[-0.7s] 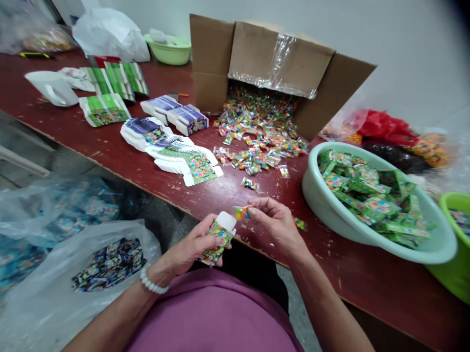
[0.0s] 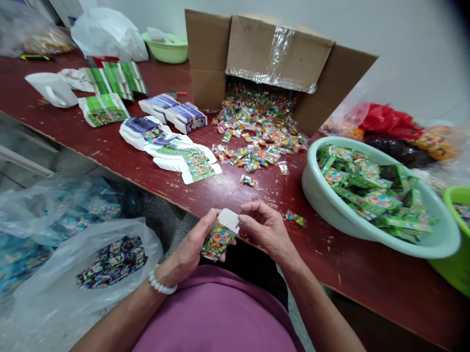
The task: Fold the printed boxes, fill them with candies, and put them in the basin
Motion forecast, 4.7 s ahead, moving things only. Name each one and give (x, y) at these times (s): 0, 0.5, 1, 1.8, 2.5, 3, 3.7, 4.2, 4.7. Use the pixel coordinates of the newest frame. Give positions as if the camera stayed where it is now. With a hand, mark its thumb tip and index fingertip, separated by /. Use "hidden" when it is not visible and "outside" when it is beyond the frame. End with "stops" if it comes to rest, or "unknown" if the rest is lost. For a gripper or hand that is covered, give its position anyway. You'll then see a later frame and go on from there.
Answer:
green printed candy box: (219, 238) (221, 243) (218, 242) (310, 190) hidden hidden hidden hidden hidden
green printed candy box: (198, 164) (198, 164) (198, 164) (198, 164) (199, 165) (211, 198) (220, 221) (222, 226) (227, 232)
left hand: (219, 211)/(234, 220) (227, 216)/(233, 214) (215, 206)/(239, 212) (209, 176)/(202, 163) (201, 175)/(197, 169) (213, 195)/(207, 194) (232, 246)/(234, 247) (226, 238)/(234, 247) (230, 239)/(234, 254)
right hand: (239, 216)/(242, 210) (229, 223)/(229, 225) (225, 222)/(227, 227) (297, 201)/(334, 165) (242, 191)/(241, 182) (224, 187)/(225, 184) (230, 220)/(240, 193) (227, 232)/(224, 227) (233, 234)/(231, 224)

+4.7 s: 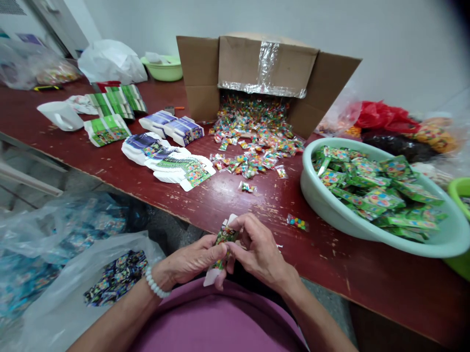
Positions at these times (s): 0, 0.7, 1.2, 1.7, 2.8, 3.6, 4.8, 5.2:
green printed candy box: (224, 242) (224, 248) (224, 232) (230, 224) (228, 246) (220, 261) (210, 249) (213, 249)
left hand: (226, 249)/(233, 264) (228, 276)/(229, 270) (237, 235)/(236, 241) (229, 228)/(222, 202) (225, 218)/(243, 226) (227, 249)/(230, 244) (220, 233)/(225, 234) (219, 227)/(225, 233)
right hand: (231, 243)/(229, 234) (234, 261)/(232, 247) (232, 222)/(235, 231) (237, 218)/(240, 205) (233, 227)/(232, 228) (246, 192)/(244, 192) (226, 227)/(221, 220) (220, 236)/(219, 227)

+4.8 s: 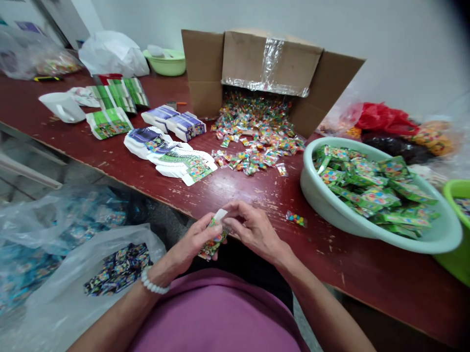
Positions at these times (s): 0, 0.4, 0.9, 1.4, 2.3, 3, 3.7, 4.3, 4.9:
green printed candy box: (197, 167) (197, 167) (197, 167) (197, 167) (198, 162) (213, 216) (215, 229) (216, 238) (218, 230)
left hand: (222, 225)/(227, 227) (222, 219)/(227, 225) (219, 214)/(230, 223) (221, 209)/(237, 218) (199, 170)/(191, 165) (216, 220)/(219, 216) (218, 243)/(233, 243) (229, 251)/(229, 255) (233, 234)/(232, 234)
right hand: (229, 219)/(224, 212) (222, 227)/(221, 219) (230, 221)/(223, 230) (228, 221)/(228, 226) (310, 167)/(349, 138) (225, 197)/(223, 199) (226, 220)/(229, 198) (227, 241)/(229, 235) (227, 222)/(225, 226)

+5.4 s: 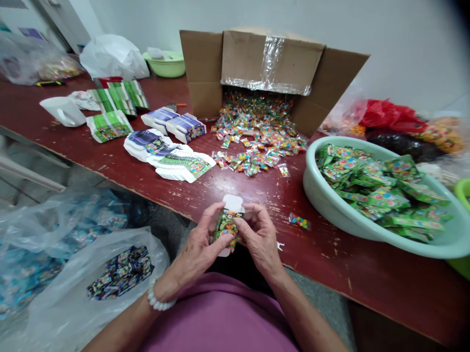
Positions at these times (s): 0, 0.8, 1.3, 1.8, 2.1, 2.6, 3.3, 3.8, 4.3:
green printed candy box: (227, 227) (225, 249) (224, 245) (224, 246) (225, 241) (193, 274) (224, 244) (221, 247) (220, 248)
small clear candy packet: (283, 170) (283, 170) (283, 170) (283, 170) (283, 170) (282, 172) (241, 231) hidden hidden
right hand: (236, 220)/(242, 210) (234, 226)/(234, 228) (233, 227)/(229, 228) (233, 230)/(229, 236) (244, 209)/(239, 211) (274, 173)/(278, 173) (240, 228)/(235, 222) (232, 231)/(231, 221) (229, 232)/(227, 234)

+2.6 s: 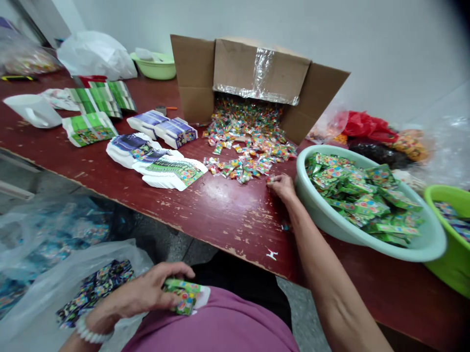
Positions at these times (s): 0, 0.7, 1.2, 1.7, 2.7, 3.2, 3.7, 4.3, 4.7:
green printed candy box: (184, 296) (219, 258) (215, 262) (213, 263) (304, 182) hidden hidden hidden hidden
green printed candy box: (187, 173) (187, 173) (187, 173) (187, 173) (187, 173) (183, 172) (214, 234) (218, 262) (221, 257)
small clear candy packet: (274, 180) (235, 250) hidden hidden hidden hidden hidden hidden hidden
left hand: (183, 303)/(192, 282) (226, 268)/(231, 251) (218, 235)/(229, 245) (211, 224)/(230, 234) (205, 194)/(200, 182) (190, 180)/(181, 173) (213, 233)/(211, 228) (228, 285)/(240, 272) (223, 261)/(242, 263)
right hand: (266, 181)/(270, 180) (234, 241)/(229, 235) (226, 247)/(225, 234) (223, 247)/(221, 249) (291, 199)/(329, 161) (254, 214)/(259, 191) (229, 216)/(227, 212) (221, 257)/(227, 213) (227, 254)/(227, 238)

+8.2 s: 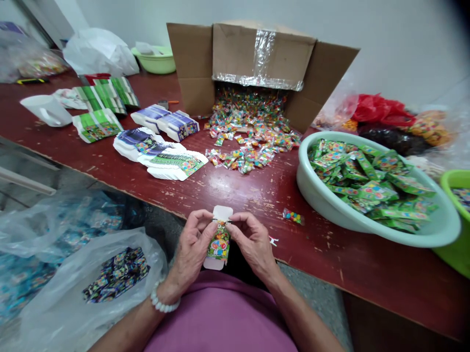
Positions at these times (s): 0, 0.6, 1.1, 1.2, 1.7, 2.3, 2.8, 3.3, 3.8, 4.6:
green printed candy box: (218, 241) (218, 250) (216, 245) (218, 246) (218, 246) (218, 239) (213, 228) (211, 224) (211, 230) (190, 246)
left hand: (219, 224)/(211, 218) (220, 222)/(215, 219) (217, 215)/(233, 222) (219, 216)/(234, 221) (219, 219)/(233, 219) (221, 212)/(236, 219) (214, 204)/(230, 211) (209, 201)/(226, 206) (219, 217)/(224, 216) (197, 246)/(202, 239)
right hand: (228, 225)/(230, 221) (227, 227)/(231, 228) (225, 228)/(224, 228) (224, 227)/(224, 228) (224, 227)/(226, 231) (225, 224)/(221, 224) (220, 214)/(219, 216) (220, 215)/(217, 218) (239, 179)/(239, 169) (250, 181)/(253, 183)

